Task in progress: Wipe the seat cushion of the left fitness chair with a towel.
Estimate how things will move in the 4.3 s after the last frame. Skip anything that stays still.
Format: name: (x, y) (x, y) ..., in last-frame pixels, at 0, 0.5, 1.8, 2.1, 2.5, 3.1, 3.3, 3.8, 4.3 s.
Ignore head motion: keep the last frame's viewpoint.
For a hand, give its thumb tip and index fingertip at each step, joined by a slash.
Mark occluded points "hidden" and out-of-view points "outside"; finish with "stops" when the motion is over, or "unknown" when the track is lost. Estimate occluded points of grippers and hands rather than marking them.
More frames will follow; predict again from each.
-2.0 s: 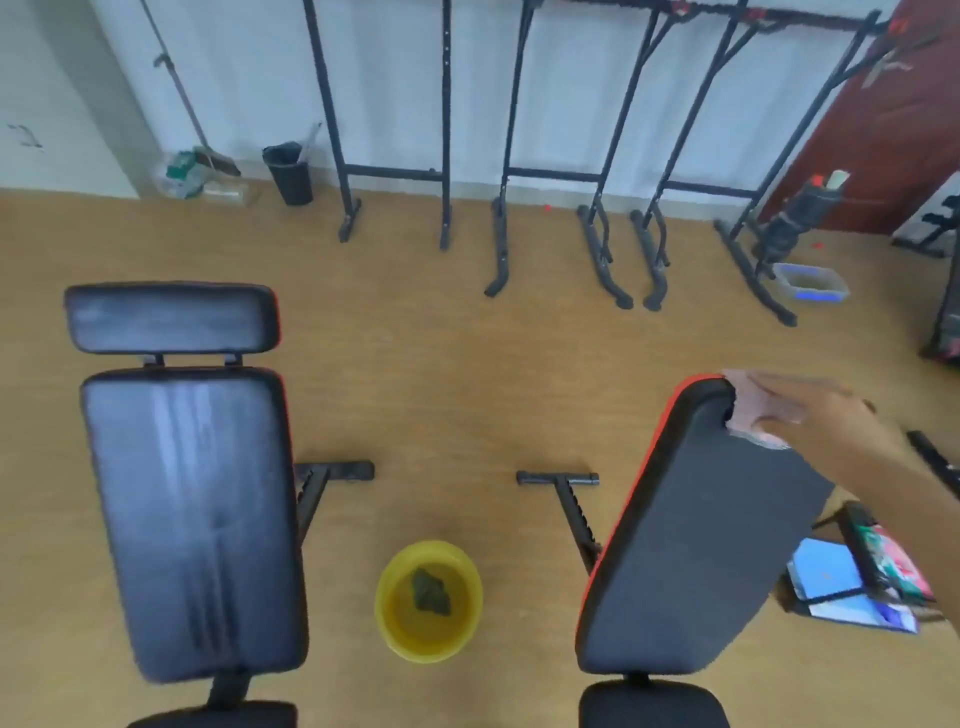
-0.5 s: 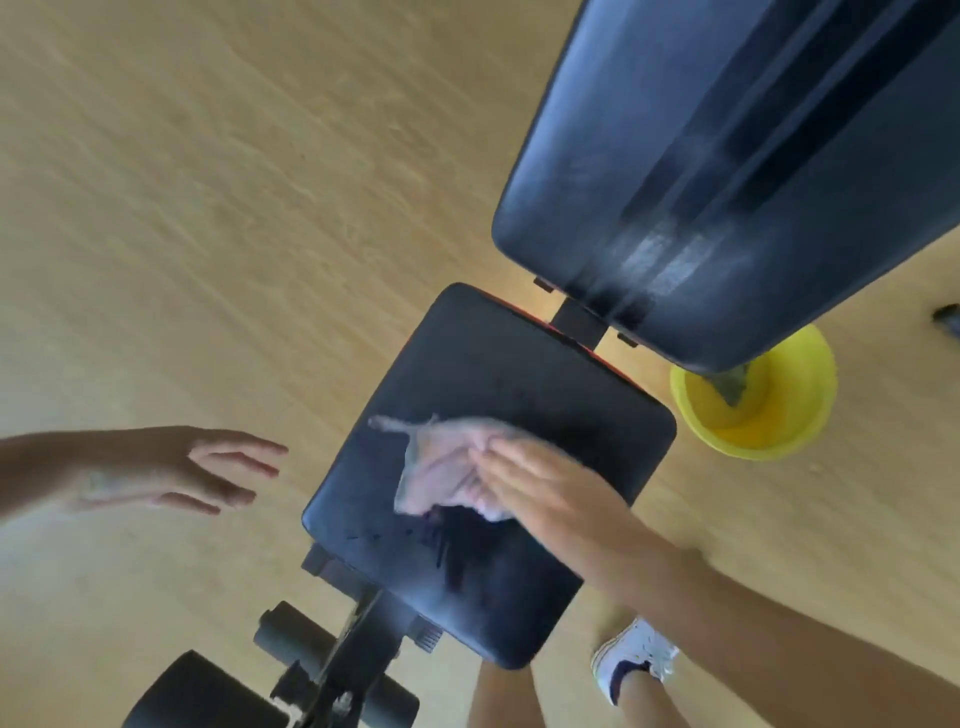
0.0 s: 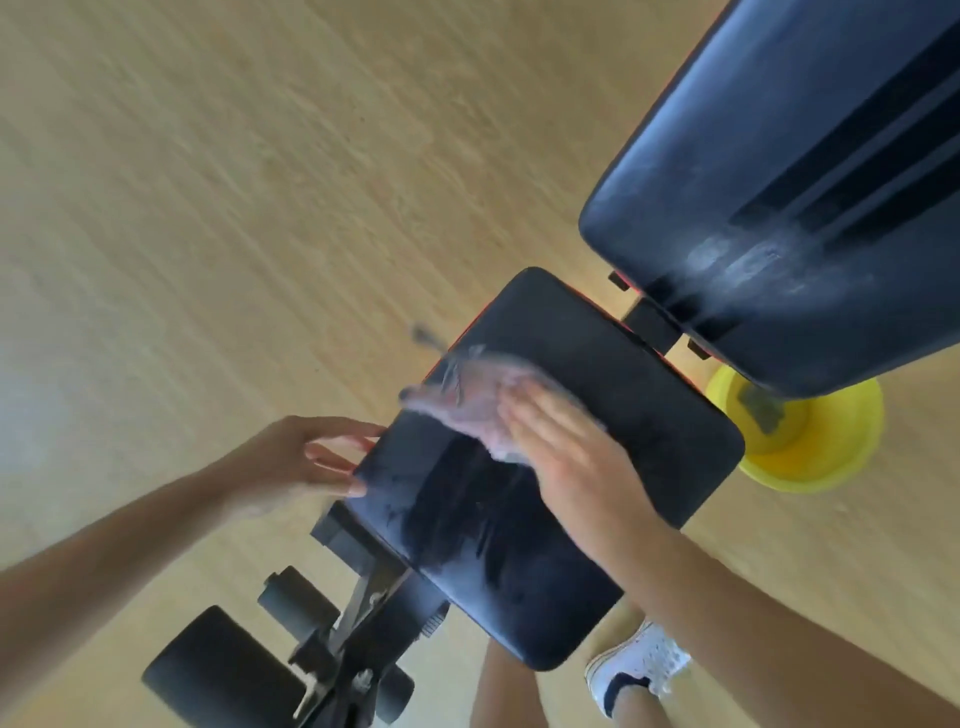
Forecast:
pink towel: (483, 401) (432, 408) (543, 632) (505, 420) (522, 577) (402, 366) (399, 419) (371, 434) (652, 365)
left hand: (361, 490)/(389, 433) (333, 520)/(364, 471) (378, 499)/(373, 468) (378, 499)/(372, 470) (374, 502)/(371, 467) (376, 500)/(353, 472) (371, 498)/(326, 474) (371, 497)/(350, 464) (375, 495)/(356, 459)
right hand: (537, 441)/(508, 407) (472, 436)/(450, 402) (597, 643)/(575, 617) (532, 495)/(512, 464) (562, 560)/(531, 554) (449, 410)/(435, 409) (363, 476)/(355, 471) (371, 500)/(345, 495) (670, 379)/(669, 383)

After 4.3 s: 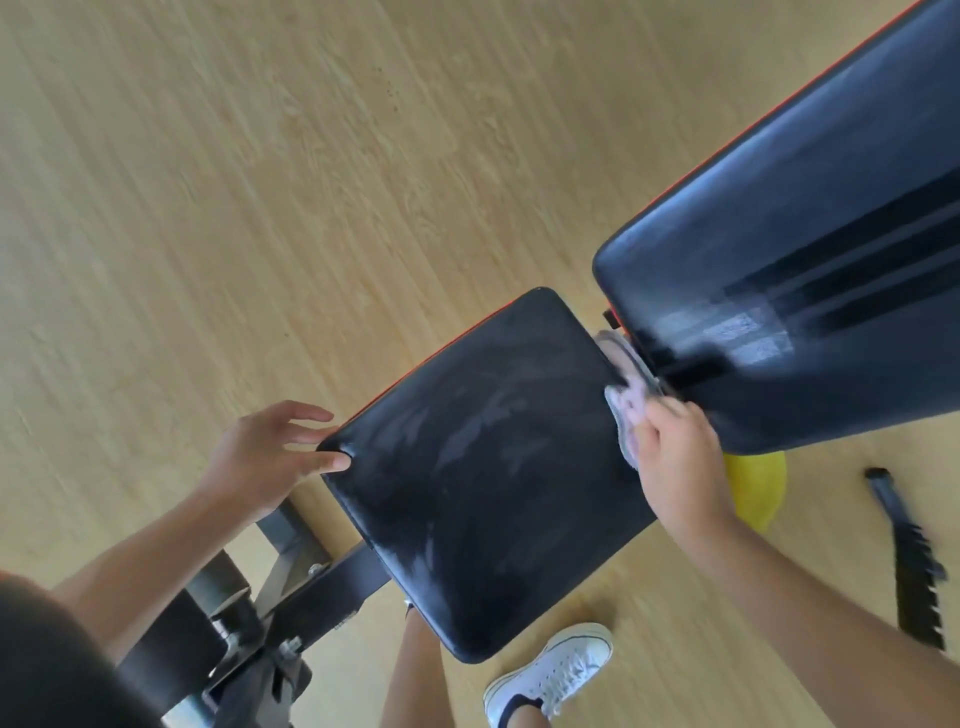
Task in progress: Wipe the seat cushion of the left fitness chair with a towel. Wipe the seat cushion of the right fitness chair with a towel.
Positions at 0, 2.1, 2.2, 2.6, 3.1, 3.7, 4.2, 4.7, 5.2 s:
pink towel: (630, 398) hidden (319, 536) (409, 485) (548, 384) (424, 395) (658, 432) outside outside
left hand: (350, 463)/(337, 425) (312, 444)/(331, 430) (325, 447)/(334, 429) (331, 450)/(337, 436) (334, 449)/(339, 433) (336, 459)/(339, 435) (608, 407)/(639, 332) outside outside

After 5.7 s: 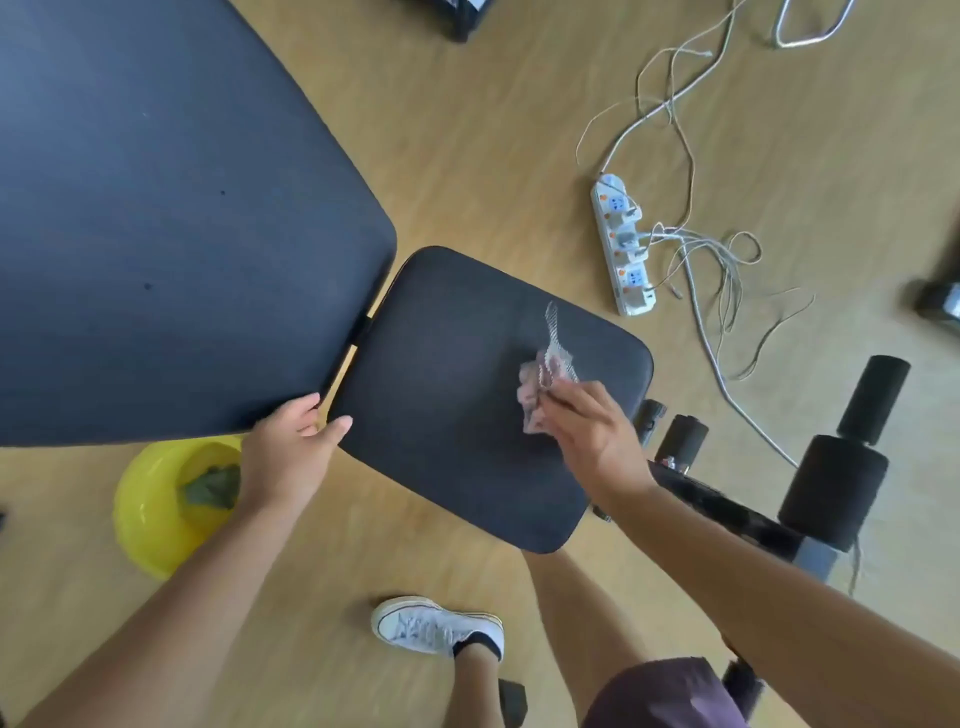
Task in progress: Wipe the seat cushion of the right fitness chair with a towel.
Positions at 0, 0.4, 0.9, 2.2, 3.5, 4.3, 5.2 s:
pink towel: (547, 387) (622, 332) (612, 325) (420, 450) (399, 486) (622, 324) (611, 477)
left hand: (344, 418)/(320, 397) (352, 425)/(334, 401) (352, 421)/(334, 398) (347, 420)/(333, 396) (335, 424)/(333, 399) (362, 430)/(338, 404) (363, 427)/(338, 407)
right hand: (554, 417)/(547, 415) (617, 352)/(616, 348) (618, 349)/(618, 336) (446, 445)/(442, 456) (425, 505)/(426, 505) (616, 317)/(627, 333) (598, 470)/(604, 490)

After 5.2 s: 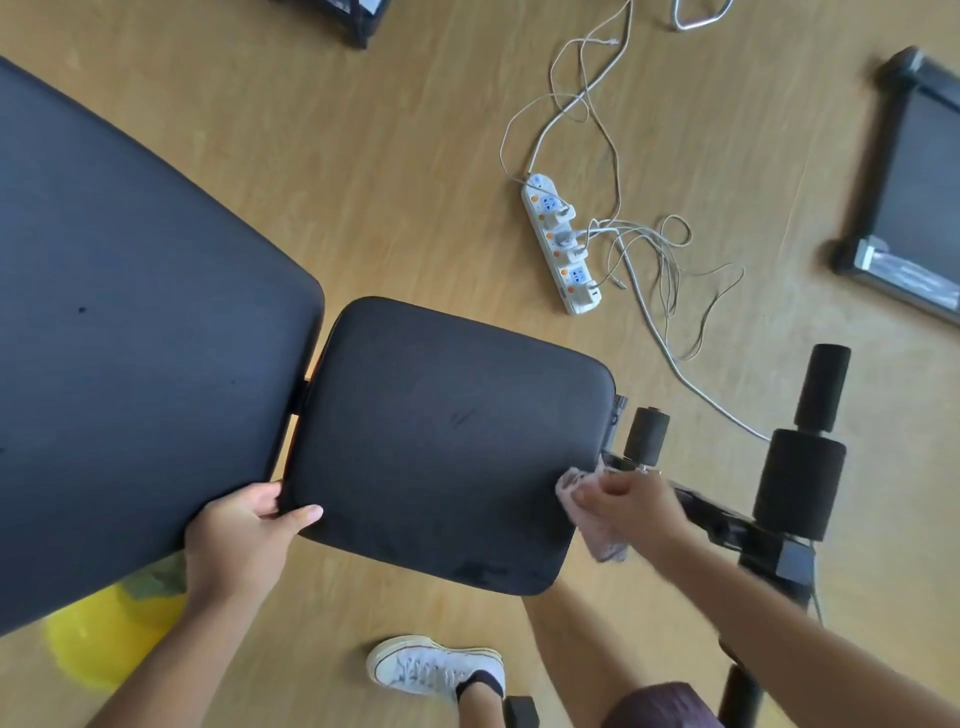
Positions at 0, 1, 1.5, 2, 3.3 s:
pink towel: (591, 510) (482, 589) (360, 559) (372, 563) (603, 400)
right hand: (577, 503)/(586, 526) (491, 576)/(473, 579) (383, 538)/(371, 558) (393, 546)/(390, 564) (603, 370)/(611, 400)

